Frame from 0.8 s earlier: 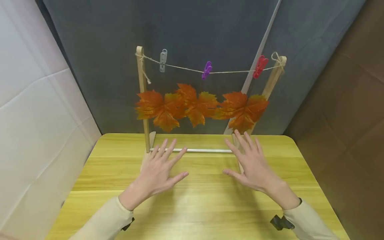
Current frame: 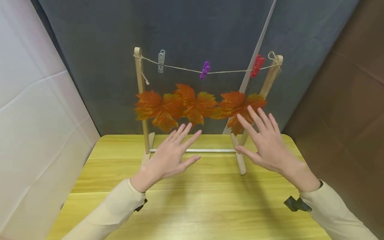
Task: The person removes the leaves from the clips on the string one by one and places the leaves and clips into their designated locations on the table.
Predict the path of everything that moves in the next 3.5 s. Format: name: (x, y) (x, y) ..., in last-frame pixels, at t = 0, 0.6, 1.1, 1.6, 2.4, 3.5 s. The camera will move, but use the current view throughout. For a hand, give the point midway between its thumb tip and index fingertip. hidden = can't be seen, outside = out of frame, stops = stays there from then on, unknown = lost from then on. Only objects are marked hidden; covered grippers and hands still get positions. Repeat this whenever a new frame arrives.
orange maple leaf: (241, 109) (241, 109) (241, 109) (241, 109) (241, 109) (246, 114)
left hand: (192, 144) (200, 125) (210, 115) (220, 104) (231, 90) (241, 93)
right hand: (228, 131) (241, 109) (250, 94) (254, 77) (252, 57) (250, 60)

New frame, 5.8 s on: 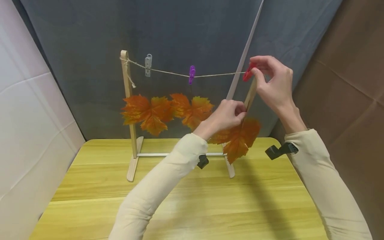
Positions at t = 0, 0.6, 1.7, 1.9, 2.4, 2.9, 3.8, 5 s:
red clothespin: (249, 73) (247, 82) (241, 106) (241, 111) (240, 120) (238, 131) (240, 149) (245, 163)
orange maple leaf: (239, 137) (229, 154) (207, 176) (204, 180) (195, 193) (185, 198) (158, 208) (118, 221)
left hand: (237, 115) (228, 130) (208, 147) (204, 150) (195, 161) (184, 165) (157, 176) (118, 189)
right hand: (243, 65) (243, 78) (240, 105) (240, 111) (238, 122) (236, 132) (237, 148) (242, 164)

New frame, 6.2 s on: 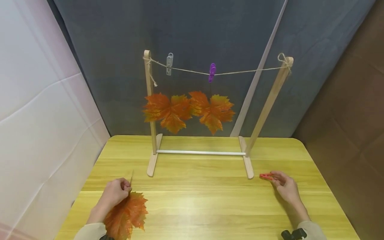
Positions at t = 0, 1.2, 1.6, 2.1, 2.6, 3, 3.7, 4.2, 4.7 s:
left hand: (123, 188) (129, 175) (138, 171) (146, 164) (155, 157) (158, 149) (163, 128) (173, 115) (183, 105)
right hand: (262, 175) (263, 164) (260, 156) (254, 147) (248, 140) (243, 133) (233, 120) (228, 103) (221, 85)

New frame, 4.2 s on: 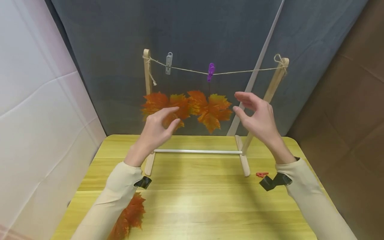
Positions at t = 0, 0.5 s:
left hand: (172, 114) (182, 104)
right hand: (226, 103) (220, 84)

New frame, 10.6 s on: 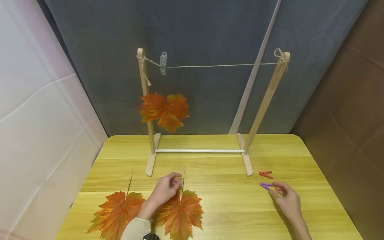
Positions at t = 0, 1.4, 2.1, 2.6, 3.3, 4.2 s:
left hand: (174, 179) (163, 168) (150, 152) (147, 141) (146, 127) (150, 100)
right hand: (262, 185) (254, 164) (239, 153) (228, 143) (210, 128) (186, 117)

